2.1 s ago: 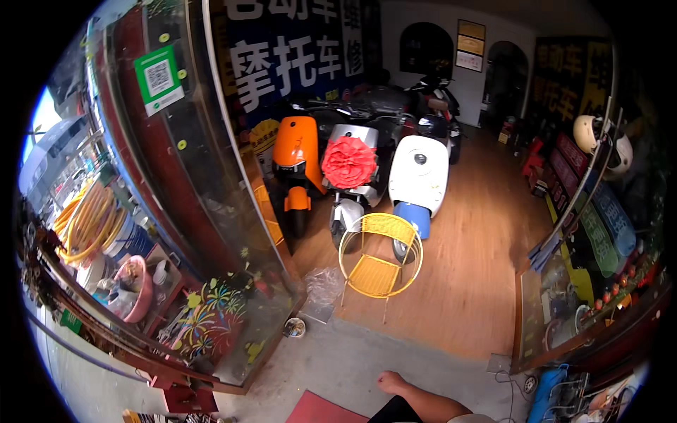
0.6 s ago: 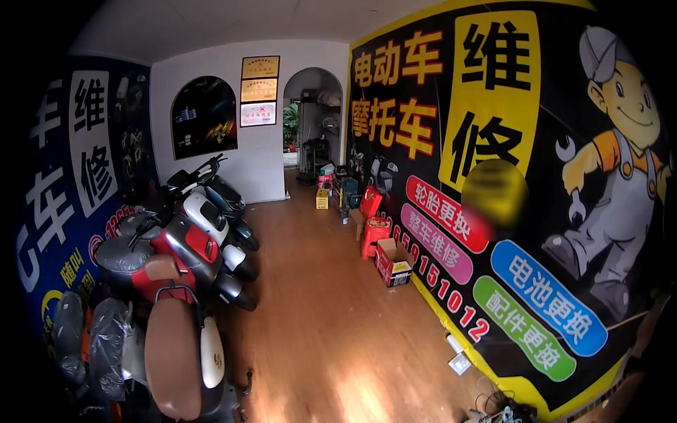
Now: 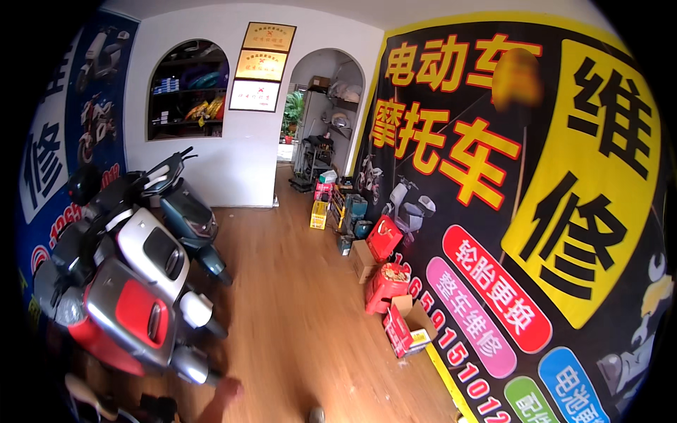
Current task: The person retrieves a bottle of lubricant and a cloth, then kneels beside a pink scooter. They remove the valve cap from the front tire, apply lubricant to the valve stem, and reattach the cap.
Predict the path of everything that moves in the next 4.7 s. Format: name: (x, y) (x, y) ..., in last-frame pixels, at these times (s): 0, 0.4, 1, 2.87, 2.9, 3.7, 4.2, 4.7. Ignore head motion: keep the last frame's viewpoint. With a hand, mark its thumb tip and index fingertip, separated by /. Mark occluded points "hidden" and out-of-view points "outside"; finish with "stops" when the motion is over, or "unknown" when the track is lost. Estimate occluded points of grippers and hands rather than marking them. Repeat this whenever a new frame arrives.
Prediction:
left hand: (230, 380)/(230, 386) (233, 348)/(233, 351) (260, 200)/(261, 202) (265, 154)/(266, 156) (262, 152)/(263, 154) (231, 175)/(231, 176) (217, 160)/(214, 165) (217, 159)/(215, 162)
right hand: outside (344, 330)/(345, 330) (328, 256)/(329, 260) (289, 142)/(289, 143) (289, 145)/(289, 146) (235, 149)/(235, 150) (225, 158)/(226, 160) (228, 156)/(228, 157)

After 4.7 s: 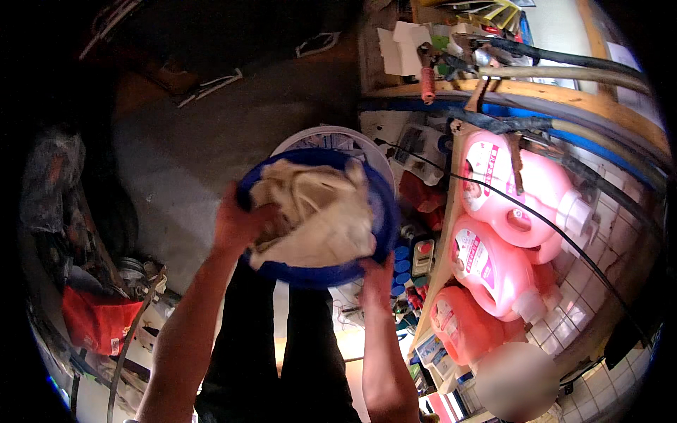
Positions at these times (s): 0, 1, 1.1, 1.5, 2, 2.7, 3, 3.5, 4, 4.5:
blue plastic basin with beige cloth: (317, 219) (307, 201) (316, 197) (244, 337) hidden hidden hidden hidden hidden hidden
white and blue spouted pouch: hidden (394, 267) (409, 289) (311, 353) outside outside outside (99, 405) (72, 386) hidden
left hand: (275, 205)/(249, 186) (280, 188)/(253, 183) (301, 185)/(265, 174) (266, 379)/(262, 374) outside outside/(254, 422) (224, 419)/(226, 416) (143, 418)/(144, 417) (113, 393)/(114, 391) unknown
right hand: (363, 260)/(382, 243) (388, 301)/(400, 291) (397, 320)/(408, 311) (329, 377)/(328, 367) outside outside outside (95, 404)/(98, 406) unknown

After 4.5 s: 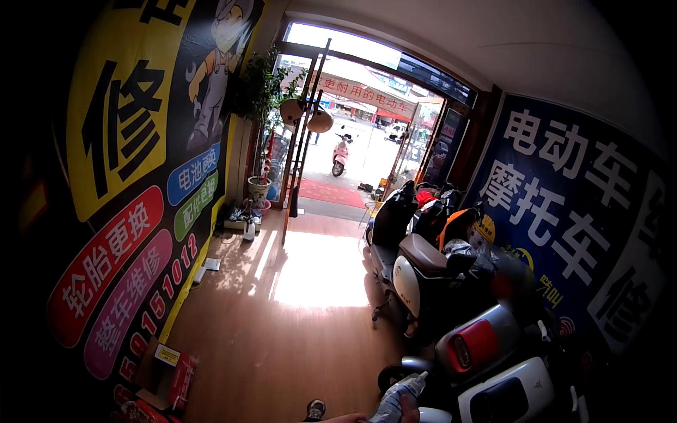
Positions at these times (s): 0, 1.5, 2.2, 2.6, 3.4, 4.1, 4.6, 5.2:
white and blue spouted pouch: (399, 400) (344, 172) (361, 165) (360, 156) (372, 156) (382, 162) (381, 161) (372, 151)
left hand: outside (341, 170)/(340, 174) (358, 165)/(356, 167) (358, 157)/(356, 157) (371, 154)/(370, 155) (377, 158)/(377, 160) (381, 160)/(381, 162) (372, 150)/(372, 152)
right hand: (397, 411)/(393, 407) (348, 172)/(346, 173) (365, 164)/(363, 165) (361, 154)/(361, 156) (374, 156)/(372, 156) (385, 162)/(383, 162) (388, 164)/(388, 166) (389, 174)/(389, 175)

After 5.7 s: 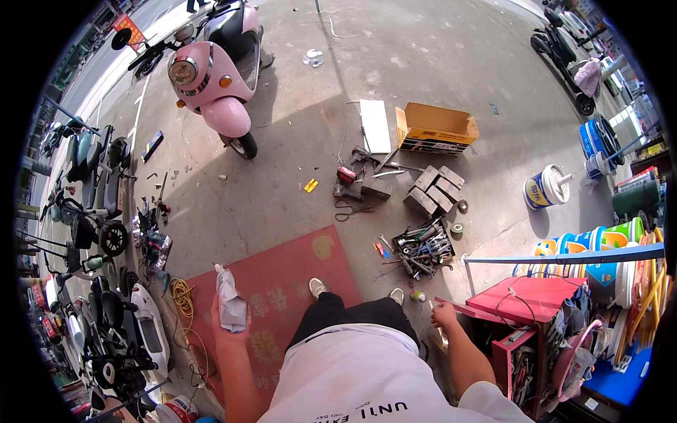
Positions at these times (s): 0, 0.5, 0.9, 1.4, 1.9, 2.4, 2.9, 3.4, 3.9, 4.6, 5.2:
white and blue spouted pouch: (231, 301) (213, 253) (239, 200) (285, 211) (283, 209) (274, 213) (260, 202) (255, 195) (248, 204) (253, 208) (266, 202)
red and black impact wrench: (350, 170) (350, 170) (350, 170) (361, 169) (369, 160) (352, 163) stops
gray cordless drill: (347, 191) (347, 191) (347, 191) (347, 191) (347, 191) (347, 191) (347, 191) (347, 191) (347, 191) (351, 232) (359, 206)
left hand: (213, 301)/(227, 293) (208, 240)/(217, 241) (236, 196)/(240, 201) (286, 208)/(285, 213) (284, 207)/(282, 212) (273, 209)/(272, 215) (259, 198)/(258, 204) (254, 190)/(252, 197) (241, 198)/(238, 205) (251, 203)/(248, 211) (268, 201)/(267, 207)
right hand: (431, 310)/(431, 310) (366, 256)/(367, 259) (353, 205)/(354, 207) (359, 172)/(363, 175) (363, 163)/(368, 166) (330, 177)/(334, 175) (315, 260)/(315, 264) (305, 237)/(305, 239) (346, 198)/(349, 194) (342, 245)/(354, 246) (351, 225)/(354, 224)

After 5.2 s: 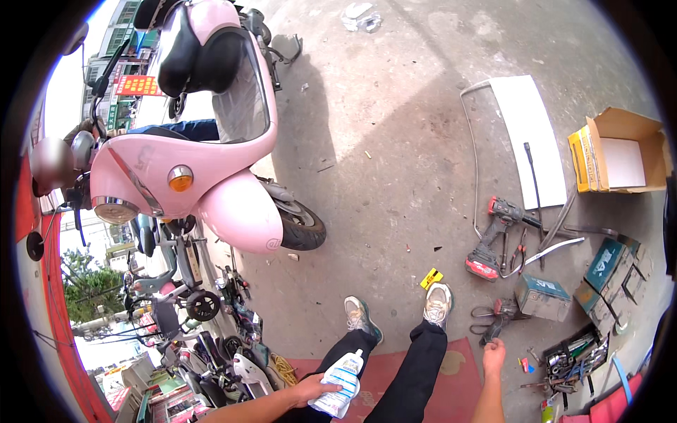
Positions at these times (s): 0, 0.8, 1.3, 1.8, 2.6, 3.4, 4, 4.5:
white and blue spouted pouch: (340, 385) outside (131, 421) outside outside outside hidden hidden
left hand: (341, 391)/(342, 387) outside outside outside outside outside unknown
right hand: (485, 347)/(490, 339) outside/(257, 402) (117, 409)/(125, 398) outside outside outside unknown

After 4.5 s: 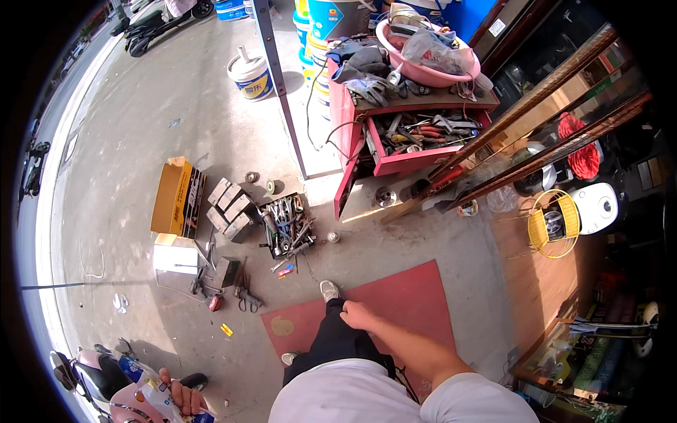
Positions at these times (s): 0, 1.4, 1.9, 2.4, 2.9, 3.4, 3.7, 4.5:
white and blue spouted pouch: (159, 393) (219, 320) (243, 330) (245, 320) (247, 337) outside outside (238, 410)
gray work gloves: (366, 87) (362, 74) (363, 77) (358, 69) hidden hidden hidden hidden
small metal valve tool: hidden hidden hidden hidden hidden (264, 222) (229, 345) (215, 405)
left hand: (153, 383)/(168, 370) (199, 311)/(212, 303) (222, 323)/(237, 322) (225, 312)/(234, 310) (229, 335)/(237, 327) outside outside (235, 409)/(238, 410)
right hand: (344, 315)/(348, 312) (365, 87)/(364, 74) (374, 65)/(370, 58) (369, 86)/(368, 80) (386, 101)/(382, 94) (269, 223)/(268, 219) (241, 352)/(239, 346) (213, 404)/(214, 403)

